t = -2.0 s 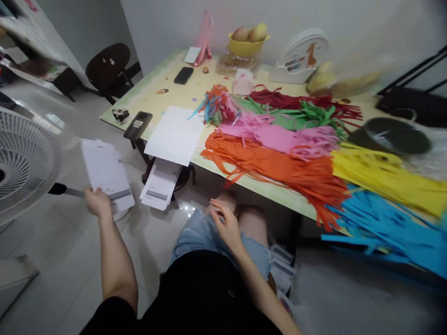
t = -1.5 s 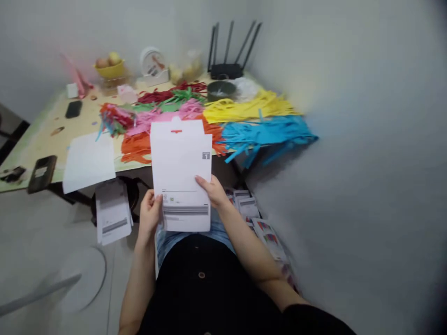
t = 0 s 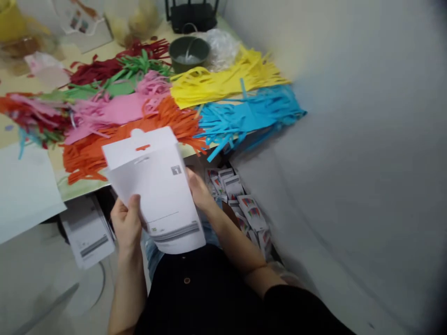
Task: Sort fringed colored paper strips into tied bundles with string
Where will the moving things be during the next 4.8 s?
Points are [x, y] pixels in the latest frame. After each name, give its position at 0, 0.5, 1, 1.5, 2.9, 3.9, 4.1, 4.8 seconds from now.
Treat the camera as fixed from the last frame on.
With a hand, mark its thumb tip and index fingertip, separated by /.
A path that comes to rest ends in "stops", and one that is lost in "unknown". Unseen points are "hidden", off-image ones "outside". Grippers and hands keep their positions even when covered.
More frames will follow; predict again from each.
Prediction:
white printed packaging envelope: [155, 194] [154, 202] [152, 200] [147, 184] [148, 202] [153, 203] [153, 206] [153, 221]
left hand: [137, 194]/[137, 193] [117, 193]/[125, 209] [105, 185]/[116, 202] [118, 196]/[127, 206] [115, 192]/[105, 199] [117, 195]/[112, 192] [116, 196]/[112, 196] [115, 201]/[120, 199]
right hand: [181, 175]/[174, 181] [167, 165]/[169, 178] [168, 163]/[166, 172] [170, 174]/[167, 177] [173, 170]/[183, 167] [175, 175]/[182, 172] [174, 176]/[182, 176] [172, 178]/[163, 179]

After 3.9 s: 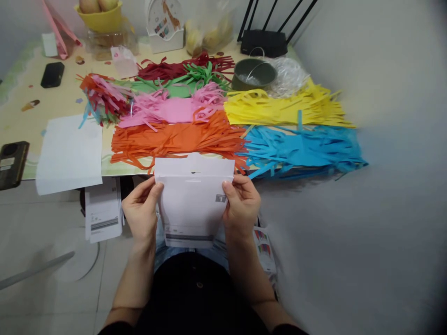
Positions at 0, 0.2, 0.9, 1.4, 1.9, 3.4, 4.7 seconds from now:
white printed packaging envelope: [192, 202] [191, 205] [190, 220] [191, 222] [191, 221] [188, 215] [182, 215]
left hand: [161, 183]/[155, 178] [159, 184]/[154, 182] [158, 188]/[162, 187] [180, 192]/[184, 183] [189, 188]/[185, 186] [155, 169]/[156, 183] [165, 175]/[166, 176]
right hand: [223, 182]/[227, 181] [222, 183]/[227, 185] [221, 184]/[210, 183] [205, 190]/[197, 194] [205, 187]/[197, 185] [216, 173]/[217, 188] [209, 179]/[203, 177]

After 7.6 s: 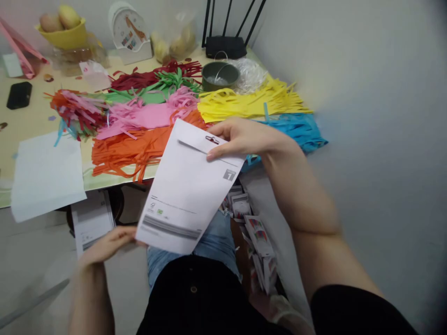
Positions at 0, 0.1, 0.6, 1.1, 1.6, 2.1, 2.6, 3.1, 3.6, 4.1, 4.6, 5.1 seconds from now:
white printed packaging envelope: [189, 188] [184, 191] [170, 202] [156, 204] [84, 254] [52, 235] [56, 228] [55, 227] [56, 226] [47, 222] [28, 219] [31, 221]
glossy white sticker sheet: [47, 174] [47, 174] [47, 174] [47, 174] [47, 174] [54, 183] [61, 189] [64, 180] [63, 185] outside stops
left hand: [137, 219]/[142, 219] [132, 202]/[137, 195] [158, 169]/[157, 171] [121, 184]/[130, 193] [41, 248]/[49, 269] [31, 217]/[39, 230] [47, 203]/[43, 217] [47, 202]/[48, 215] [44, 202]/[51, 213] [18, 183]/[23, 192] outside outside
right hand: [200, 164]/[199, 159] [190, 170]/[193, 164] [176, 173]/[184, 172] [168, 172]/[184, 178] [69, 183]/[72, 178] [98, 195]/[92, 186] [65, 169]/[56, 168] [46, 172]/[30, 174] [43, 174]/[34, 178] [24, 136]/[28, 128] outside [34, 180]/[29, 138]

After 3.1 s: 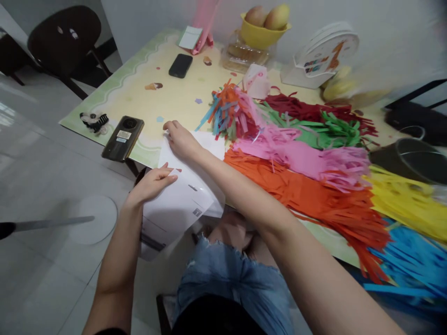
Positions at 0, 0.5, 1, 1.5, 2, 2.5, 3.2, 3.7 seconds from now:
white printed packaging envelope: [173, 207] [174, 205] [159, 190] [240, 232] [285, 264] [229, 154] [182, 159] [186, 160]
multicolored paper tassel bundle: [233, 112] [233, 112] [233, 112] [233, 112] [233, 112] [233, 112] [234, 101] [275, 168]
glossy white sticker sheet: [199, 163] [198, 168] [195, 136] stops
left hand: [179, 177]/[169, 187] [178, 176]/[171, 186] [163, 140]/[158, 149] [208, 178]/[198, 195] [231, 224]/[214, 242] [139, 198]/[123, 177] [201, 194]/[199, 177] [208, 185]/[208, 177]
right hand: [175, 138]/[163, 132] [171, 137]/[161, 136] [197, 99]/[204, 92] [279, 193]/[302, 160] [319, 213]/[363, 157] [255, 211]/[229, 177] [227, 115]/[225, 99] [287, 192]/[267, 170]

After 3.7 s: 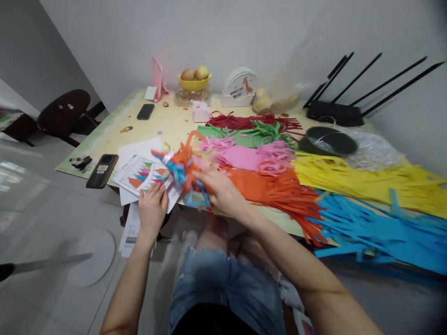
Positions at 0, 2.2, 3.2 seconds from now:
white printed packaging envelope: [145, 178] [177, 196] [256, 217]
multicolored paper tassel bundle: [186, 170] [194, 194] [265, 203]
left hand: [165, 193]/[167, 188] [159, 193]/[155, 164] [251, 241]/[236, 229]
right hand: [205, 185]/[187, 173] [195, 214]/[186, 219] [275, 244]/[275, 226]

